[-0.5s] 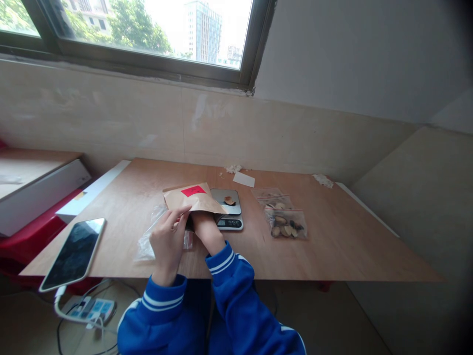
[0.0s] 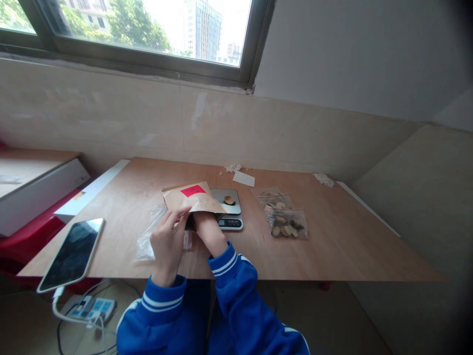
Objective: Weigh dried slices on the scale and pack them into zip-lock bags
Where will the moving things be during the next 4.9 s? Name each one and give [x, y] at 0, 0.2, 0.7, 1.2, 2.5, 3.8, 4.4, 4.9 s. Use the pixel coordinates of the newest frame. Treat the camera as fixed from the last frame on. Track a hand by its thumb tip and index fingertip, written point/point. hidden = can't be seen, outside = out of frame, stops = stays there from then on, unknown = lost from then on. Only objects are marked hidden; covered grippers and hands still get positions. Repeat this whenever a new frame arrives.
brown paper pouch with red label: [191, 198] [191, 197] [192, 194] [196, 187] [198, 188] [194, 188] [188, 189] [188, 192]
handful of dried brown slices: hidden hidden [209, 214] [230, 205] [225, 202] stops
round dried brown slice: hidden hidden hidden [230, 258] [238, 264] [234, 195] stops
left hand: [189, 213]/[190, 208] [188, 213]/[189, 207] [190, 205]/[191, 199] [181, 182]/[181, 179] [183, 184]/[184, 182] [178, 186]/[178, 183] [181, 199]/[181, 195] [183, 204]/[183, 201]
right hand: [190, 210]/[183, 200] [195, 213]/[185, 204] [208, 218]/[202, 216] [232, 206]/[234, 206] [240, 260]/[235, 247] [237, 189]/[234, 189] [190, 204]/[180, 197] [185, 209]/[174, 199]

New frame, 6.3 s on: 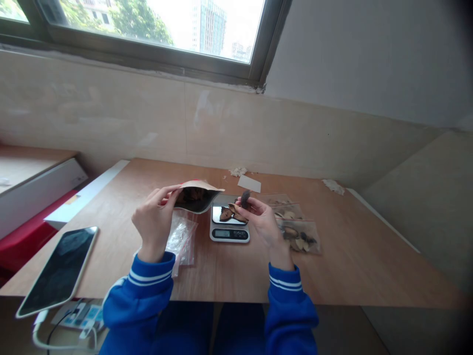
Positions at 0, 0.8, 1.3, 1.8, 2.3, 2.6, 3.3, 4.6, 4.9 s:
brown paper pouch with red label: [196, 196] [194, 195] [194, 195] [189, 187] [185, 171] stops
clear zip-lock bag: hidden hidden hidden hidden hidden [180, 234] [178, 232] [207, 220] [209, 220]
dark-rimmed dried slices: [245, 199] [242, 186] [224, 191] [221, 195] [218, 200] stops
left hand: [178, 190]/[178, 187] [176, 190]/[176, 187] [176, 190]/[175, 187] [176, 177]/[164, 170] [159, 165]/[153, 163] [172, 179]/[162, 174] [184, 243]/[178, 249] [199, 207]/[195, 219] [202, 208]/[200, 221]
right hand: [236, 208]/[237, 200] [238, 191]/[237, 189] [227, 194]/[221, 192] unknown

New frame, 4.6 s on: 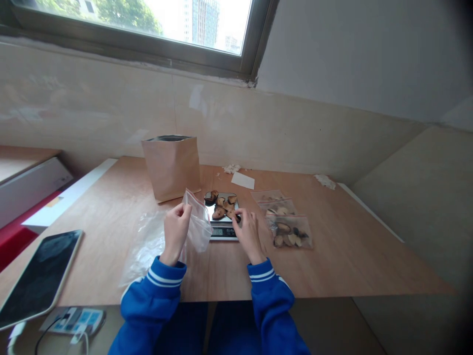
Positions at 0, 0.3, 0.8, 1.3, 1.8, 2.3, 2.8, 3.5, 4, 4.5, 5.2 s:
handful of dried brown slices: [225, 213] [225, 211] [221, 209] [224, 213] [228, 211] [217, 203] [202, 219] [201, 228] [200, 233] stops
left hand: [189, 206]/[185, 220] [192, 207]/[191, 220] [186, 212]/[187, 225] [187, 217]/[189, 231] [186, 216]/[186, 231] [186, 217]/[186, 230] [186, 217]/[186, 230] [185, 219]/[185, 233] stops
right hand: [236, 218]/[235, 215] [231, 212]/[232, 209] [219, 207]/[220, 199] [218, 213]/[221, 206] [227, 209]/[228, 204] [221, 198]/[214, 197] [207, 219]/[192, 226] [199, 222]/[190, 226] [218, 206]/[218, 200] [227, 205]/[221, 202] [201, 198]/[196, 193]

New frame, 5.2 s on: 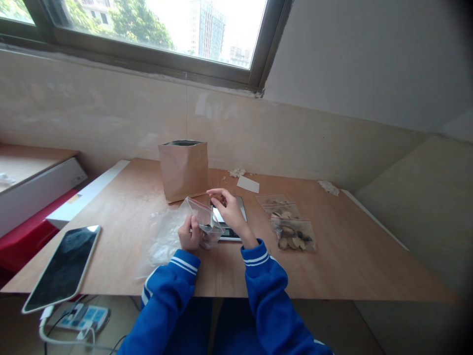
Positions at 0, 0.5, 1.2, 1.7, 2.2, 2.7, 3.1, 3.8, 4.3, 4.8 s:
clear zip-lock bag: [202, 223] [199, 224] [196, 218] [200, 223] [209, 235] [204, 221] [214, 231] [231, 233] [230, 238] [235, 234]
handful of dried brown slices: [207, 234] [204, 229] [199, 224] hidden hidden hidden hidden [230, 238] [230, 244] [235, 240]
dark-rimmed dried slices: [217, 200] [217, 200] [219, 201] [202, 204] hidden hidden hidden hidden hidden hidden
left hand: [194, 217]/[196, 229] [185, 216]/[192, 228] [182, 213]/[186, 226] [188, 215]/[193, 228] [200, 223]/[205, 238] [207, 229]/[213, 241] [201, 224]/[207, 237] [206, 228]/[210, 222] [204, 222]/[208, 226] [211, 223]/[216, 222]
right hand: [213, 199]/[208, 194] [187, 198]/[179, 197] [219, 201]/[216, 198] [194, 204]/[195, 203] [201, 227]/[197, 230] [206, 216]/[204, 217] [225, 222]/[226, 208] [258, 222]/[241, 221] [256, 224]/[240, 222] [257, 222]/[248, 224]

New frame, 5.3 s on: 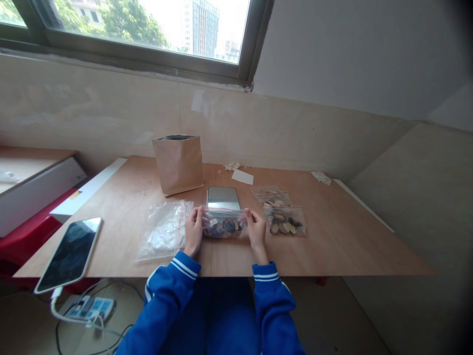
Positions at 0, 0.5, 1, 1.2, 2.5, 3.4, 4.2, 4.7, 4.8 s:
left hand: [204, 208]/[207, 212] [203, 211]/[207, 212] [205, 212]/[207, 212] [205, 212]/[206, 213] [209, 214]/[208, 213] [214, 217]/[214, 216] [214, 221]/[216, 220] [212, 219]/[213, 219] [211, 219]/[212, 218]
right hand: [248, 209]/[242, 219] [244, 215]/[241, 214] [249, 214]/[245, 214] [250, 215]/[245, 215] [244, 215]/[242, 214] [243, 216]/[242, 212] [223, 216]/[219, 220] stops

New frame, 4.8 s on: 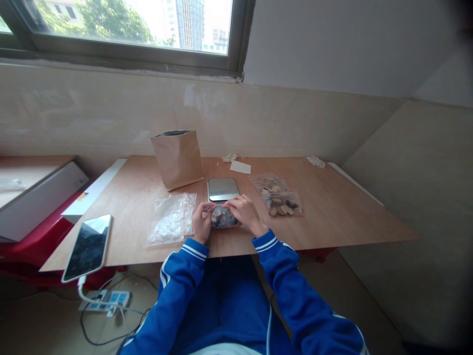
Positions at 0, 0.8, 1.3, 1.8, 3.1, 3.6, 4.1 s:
brown paper pouch with red label: [178, 159] [178, 159] [178, 159] [178, 159] [194, 185] stops
clear zip-lock bag: [224, 216] [224, 214] [280, 210] [283, 209] [281, 202] stops
handful of dried brown slices: [224, 219] [225, 216] [284, 214] hidden [281, 205] stops
left hand: [213, 207]/[214, 206] [207, 204]/[214, 205] [216, 207]/[221, 214] [175, 147]/[172, 136] [196, 197]/[193, 200] [196, 194]/[193, 198] [194, 187]/[192, 189]
right hand: [227, 204]/[224, 208] [242, 200]/[241, 204] [297, 193]/[293, 197] [275, 206]/[280, 197] unknown

